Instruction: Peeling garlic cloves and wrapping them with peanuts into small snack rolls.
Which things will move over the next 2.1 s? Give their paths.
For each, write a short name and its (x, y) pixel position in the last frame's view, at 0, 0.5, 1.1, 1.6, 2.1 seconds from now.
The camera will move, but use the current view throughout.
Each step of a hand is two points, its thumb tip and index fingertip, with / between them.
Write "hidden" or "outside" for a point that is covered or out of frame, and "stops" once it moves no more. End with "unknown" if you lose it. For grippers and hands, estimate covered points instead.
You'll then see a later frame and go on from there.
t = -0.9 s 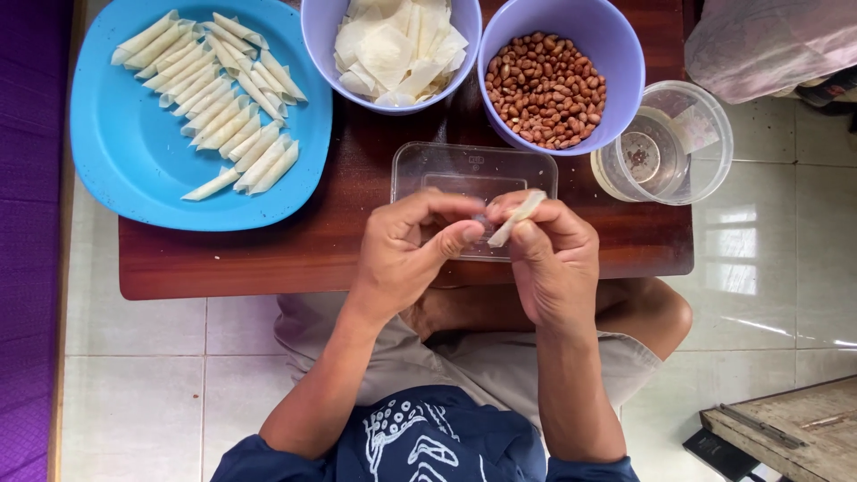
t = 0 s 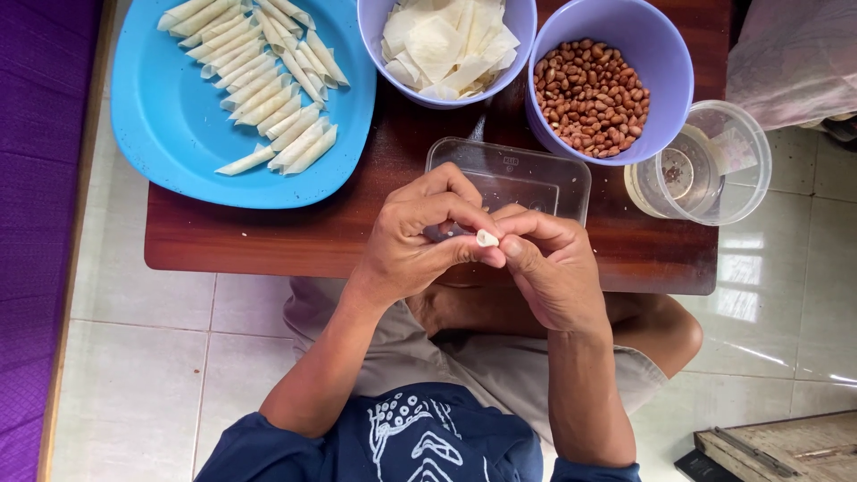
small white snack roll: (487, 238) (391, 309) (244, 158) (253, 158) (257, 156)
left hand: (500, 257)/(498, 238) (379, 313)/(379, 289) (229, 158)/(228, 154) (240, 157)/(237, 158) (244, 157)/(243, 155)
right hand: (499, 243)/(484, 238) (398, 312)/(392, 308) (262, 150)/(254, 152) (267, 150)/(258, 150) (265, 145)/(254, 142)

